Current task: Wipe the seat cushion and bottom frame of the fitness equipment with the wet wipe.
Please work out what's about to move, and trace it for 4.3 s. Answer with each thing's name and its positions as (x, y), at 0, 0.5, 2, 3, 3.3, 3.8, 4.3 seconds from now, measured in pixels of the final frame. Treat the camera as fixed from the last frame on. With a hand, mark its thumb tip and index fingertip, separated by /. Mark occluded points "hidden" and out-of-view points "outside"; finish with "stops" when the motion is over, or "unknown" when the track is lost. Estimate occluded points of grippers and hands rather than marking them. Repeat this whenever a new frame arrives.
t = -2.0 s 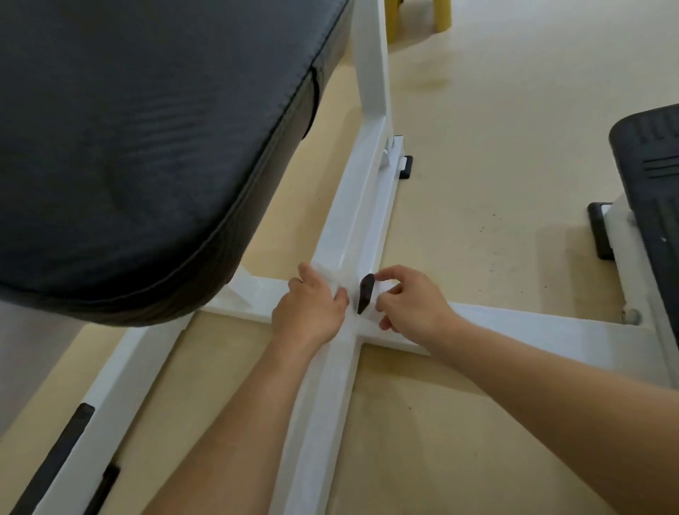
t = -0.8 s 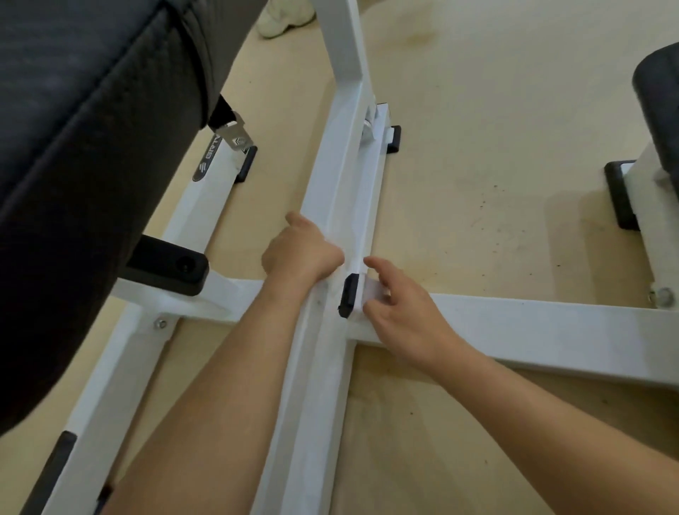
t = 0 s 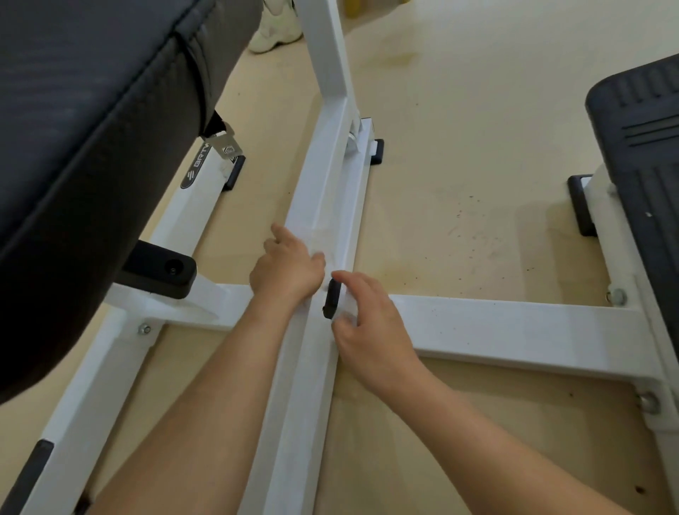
white wet wipe: (316, 240) (334, 268) (534, 312) (410, 339) (500, 291) (483, 322) (416, 294)
left hand: (317, 254)/(270, 224) (364, 319)/(369, 267) (400, 368)/(420, 331) (384, 334)/(402, 323) (404, 332)/(423, 300) (430, 341)/(444, 306) (384, 335)/(394, 306)
right hand: (345, 313)/(331, 269) (368, 333)/(356, 335) (474, 342)/(517, 319) (415, 305)/(419, 303) (463, 332)/(480, 297) (441, 371)/(465, 344) (410, 341)/(408, 297)

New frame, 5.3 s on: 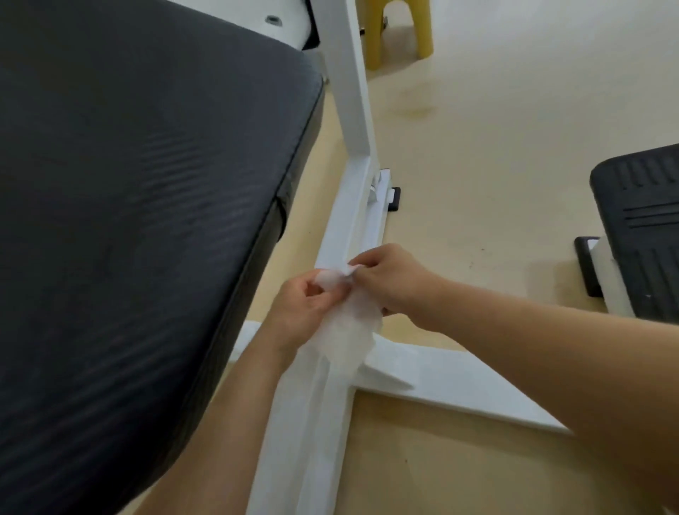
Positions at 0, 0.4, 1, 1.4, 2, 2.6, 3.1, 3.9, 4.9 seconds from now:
white wet wipe: (346, 322) (339, 289) (357, 176) (361, 161) (403, 260) (501, 190) outside outside (248, 64)
left hand: (347, 286)/(351, 279) (323, 268)/(307, 250) (373, 203)/(360, 176) (366, 197)/(355, 162) (381, 267)/(379, 236) (488, 187)/(487, 179) outside outside (298, 59)/(256, 44)
right hand: (357, 275)/(342, 285) (365, 272)/(352, 265) (424, 250)/(415, 225) (448, 246)/(434, 239) (443, 268)/(425, 267) (500, 186)/(506, 198) outside outside outside/(347, 9)

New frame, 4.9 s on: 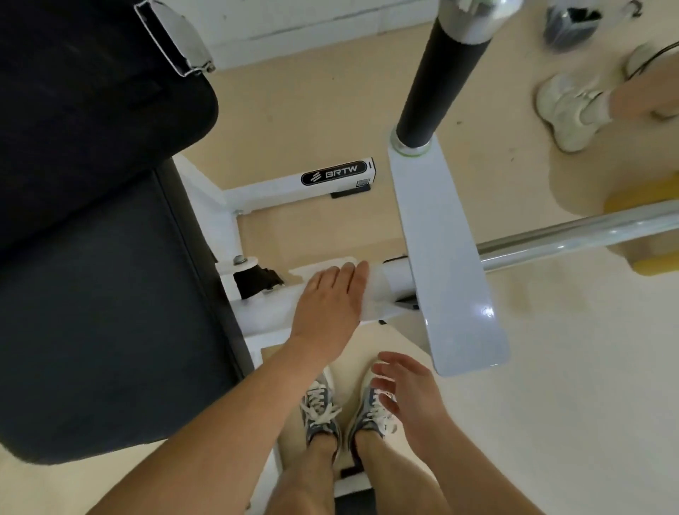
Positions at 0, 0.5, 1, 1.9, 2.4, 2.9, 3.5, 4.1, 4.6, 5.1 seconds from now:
white wet wipe: (331, 267) (333, 273) (354, 382) (296, 351) (253, 343) (306, 325) (308, 329) (262, 339) (288, 346) (349, 315)
left hand: (348, 310)/(357, 260) (370, 298)/(375, 259) (348, 393)/(344, 367) (278, 340)/(271, 343) (274, 371)/(266, 354) (316, 350)/(305, 328) (327, 349)/(313, 330) (281, 348)/(262, 337) (295, 346)/(277, 346) (341, 322)/(337, 320)
right hand: (383, 366)/(375, 357) (377, 391)/(358, 386) (363, 380)/(351, 363) (319, 367)/(304, 344) (268, 356)/(255, 331) (319, 342)/(308, 317) (325, 348)/(308, 331) (343, 350)/(326, 339) (355, 354)/(346, 353) (383, 348)/(375, 343)

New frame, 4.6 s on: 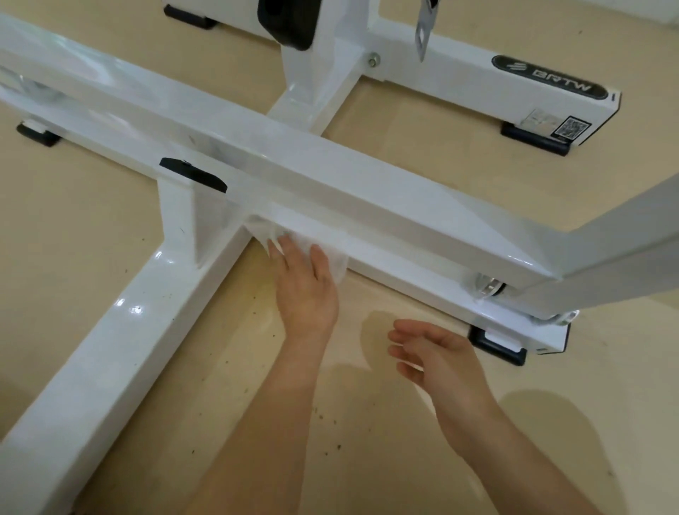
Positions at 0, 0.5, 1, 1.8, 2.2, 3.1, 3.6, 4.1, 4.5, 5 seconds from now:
white wet wipe: (299, 242) (426, 285) (474, 301) (513, 328) (496, 318) (409, 285) (301, 286) (168, 287) (224, 291) (148, 402)
left hand: (312, 247)/(282, 233) (406, 283)/(395, 284) (482, 318)/(469, 315) (498, 334)/(519, 320) (505, 344)/(507, 318) (357, 276)/(371, 238) (246, 258)/(244, 262) (51, 276)/(67, 269) (230, 273)/(164, 250) (164, 374)/(94, 338)
right hand: (405, 344)/(391, 327) (467, 376)/(454, 357) (506, 349)/(500, 339) (511, 338)/(514, 330) (521, 347)/(523, 318) (427, 356)/(452, 293) (338, 289)/(343, 290) (221, 308)/(221, 308) (251, 323)/(246, 306) (231, 395)/(216, 385)

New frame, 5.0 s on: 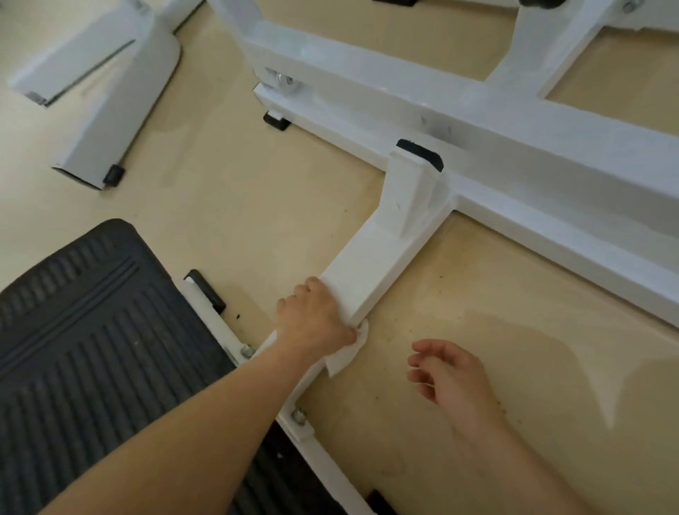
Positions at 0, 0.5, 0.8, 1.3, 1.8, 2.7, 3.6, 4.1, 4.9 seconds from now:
white wet wipe: (348, 345) (266, 331) (265, 330) (397, 241) (430, 157) (465, 231) (626, 293) outside outside
left hand: (362, 326)/(314, 285) (313, 355)/(276, 307) (315, 366)/(254, 325) (405, 250)/(363, 211) (448, 163)/(406, 148) (461, 229)/(453, 190) (606, 313)/(660, 250) outside outside
right hand: (421, 361)/(410, 349) (386, 346)/(370, 336) (380, 360)/(362, 349) (441, 367)/(425, 355) (482, 371)/(464, 358) (538, 335)/(517, 325) (664, 357)/(657, 324) outside outside

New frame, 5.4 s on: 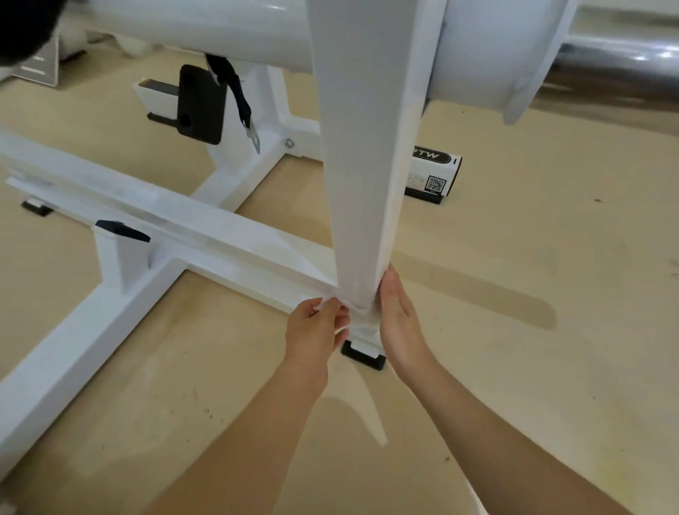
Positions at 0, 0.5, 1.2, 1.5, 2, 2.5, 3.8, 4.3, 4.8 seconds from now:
white wet wipe: (359, 314) (368, 289) (358, 269) (339, 210) (326, 251) (330, 259) hidden hidden hidden
left hand: (340, 300)/(339, 302) (353, 287)/(337, 279) (328, 280)/(342, 250) (313, 260)/(324, 264) (286, 297)/(303, 295) (303, 289)/(322, 291) unknown
right hand: (384, 269)/(363, 262) (361, 298)/(400, 245) (376, 296)/(400, 245) (361, 269)/(324, 227) (367, 308)/(328, 266) (355, 274)/(354, 255) unknown

